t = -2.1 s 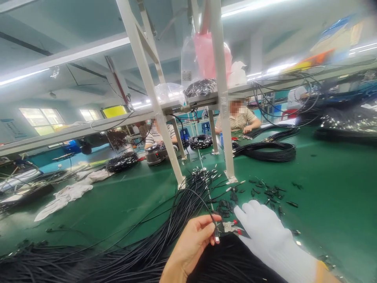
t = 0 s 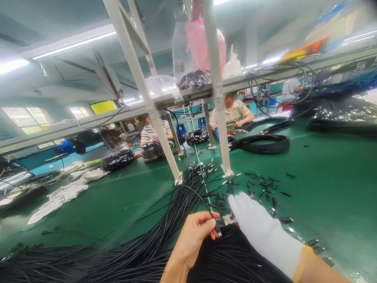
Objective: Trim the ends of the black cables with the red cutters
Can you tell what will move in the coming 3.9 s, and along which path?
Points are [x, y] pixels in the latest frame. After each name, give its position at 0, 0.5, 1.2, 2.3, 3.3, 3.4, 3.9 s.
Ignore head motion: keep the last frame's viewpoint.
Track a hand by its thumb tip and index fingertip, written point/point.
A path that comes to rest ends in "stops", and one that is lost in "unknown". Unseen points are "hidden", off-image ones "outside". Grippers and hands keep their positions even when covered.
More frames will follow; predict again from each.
black cable: [207, 207] [205, 205] [203, 206] [193, 202] [189, 202] [189, 202] [193, 202]
left hand: [221, 219]/[221, 217] [218, 216]/[219, 213] [215, 217]/[218, 215] [207, 207]/[207, 206] [207, 207]/[207, 209] stops
right hand: [246, 213]/[230, 200] [239, 210]/[235, 206] [240, 214]/[239, 217] [230, 214]/[234, 208] [229, 215]/[236, 215] stops

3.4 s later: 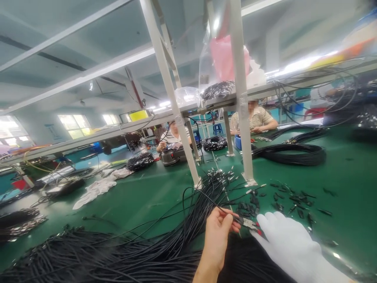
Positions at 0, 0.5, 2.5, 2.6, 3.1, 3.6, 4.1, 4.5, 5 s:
black cable: [215, 204] [219, 205] [214, 209] [216, 208] [223, 205] [217, 211] [215, 223] [215, 223] [215, 202]
left hand: [235, 211]/[234, 214] [237, 213]/[235, 214] [230, 219]/[229, 221] [229, 217]/[230, 221] [237, 215]/[238, 212] [233, 218]/[240, 214] [231, 220]/[239, 211] [231, 219]/[239, 210] [227, 204]/[228, 212]

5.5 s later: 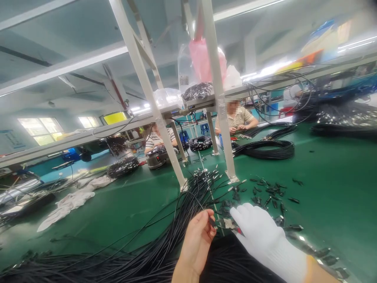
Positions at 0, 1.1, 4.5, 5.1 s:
red-handled cutters: [232, 226] [234, 223] [247, 173] [236, 216]
black cable: [203, 210] [213, 210] [201, 210] [210, 206]
left hand: [210, 211]/[213, 213] [224, 219]/[224, 226] [205, 219]/[211, 215] [213, 216]/[219, 213]
right hand: [238, 226]/[234, 216] [243, 224]/[244, 225] [236, 186]/[241, 195] [235, 217]/[237, 213]

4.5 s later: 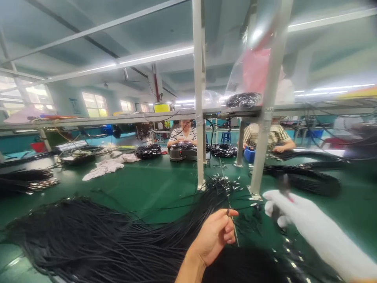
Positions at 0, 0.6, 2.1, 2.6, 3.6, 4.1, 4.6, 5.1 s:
red-handled cutters: [286, 190] [260, 230] [256, 233] [258, 242] [255, 237] [265, 243] [255, 235] [263, 242]
black cable: [229, 208] [236, 208] [239, 208] [239, 209] [239, 209] [246, 211] [238, 214] [244, 211]
left hand: [233, 217]/[238, 216] [240, 219]/[244, 219] [252, 224]/[245, 215] [251, 225]/[246, 216] [256, 225]/[247, 216] [258, 231]/[257, 221] [249, 230]/[246, 218] [256, 227]/[254, 218]
right hand: [269, 199]/[271, 210] [258, 229]/[261, 227] [262, 235]/[268, 241] [257, 241]/[263, 253] [261, 238]/[264, 245] [259, 254]/[263, 271] [269, 240]/[268, 241] [256, 240]/[262, 254]

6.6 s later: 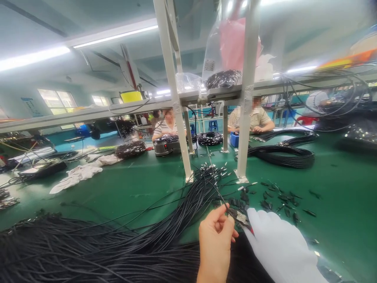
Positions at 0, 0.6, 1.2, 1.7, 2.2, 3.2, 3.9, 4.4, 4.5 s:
red-handled cutters: [243, 220] [243, 220] [243, 224] [252, 230] [252, 228] [248, 227] [247, 225] [250, 229] [247, 232]
black cable: [223, 200] [222, 201] [224, 201] [231, 201] [231, 200] [227, 201] [225, 202] [229, 200] [227, 201]
left hand: [236, 215]/[230, 205] [234, 217]/[229, 206] [237, 217]/[231, 206] [242, 223]/[241, 209] [242, 220]/[240, 209] [241, 217]/[237, 208] [238, 218]/[235, 210] [243, 222]/[240, 210] [243, 221]/[237, 212]
right hand: [252, 219]/[255, 223] [254, 220]/[255, 222] [253, 225]/[255, 234] [248, 246]/[247, 255] [250, 246]/[249, 261] [248, 229]/[256, 238] [252, 224]/[259, 231] [242, 240]/[249, 258] [241, 238]/[251, 253]

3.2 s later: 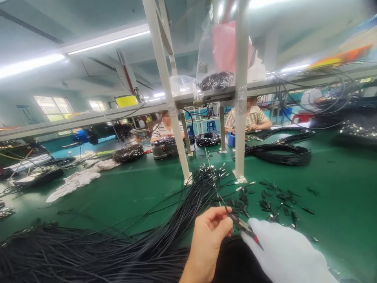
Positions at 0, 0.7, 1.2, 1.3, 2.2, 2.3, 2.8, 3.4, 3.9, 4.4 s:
red-handled cutters: [247, 229] [246, 227] [249, 231] [246, 234] [241, 234] [240, 233] [253, 218] [241, 222] [251, 216] [273, 213]
black cable: [224, 204] [222, 205] [226, 203] [225, 204] [220, 203] [221, 203] [222, 202] [222, 204] [222, 205] [231, 210]
left hand: [238, 219]/[234, 211] [235, 220]/[233, 212] [240, 225]/[237, 212] [240, 224]/[234, 215] [231, 228]/[229, 216] [230, 224]/[228, 215] [234, 219]/[231, 211] [232, 223]/[231, 213] [230, 220]/[229, 212] [238, 235]/[242, 229]
right hand: [246, 231]/[255, 240] [250, 226]/[258, 233] [240, 243]/[248, 261] [239, 241]/[250, 256] [239, 248]/[240, 281] [237, 244]/[241, 279] [248, 216]/[249, 216] [247, 224]/[247, 217] [251, 215]/[258, 213] [241, 224]/[244, 235]

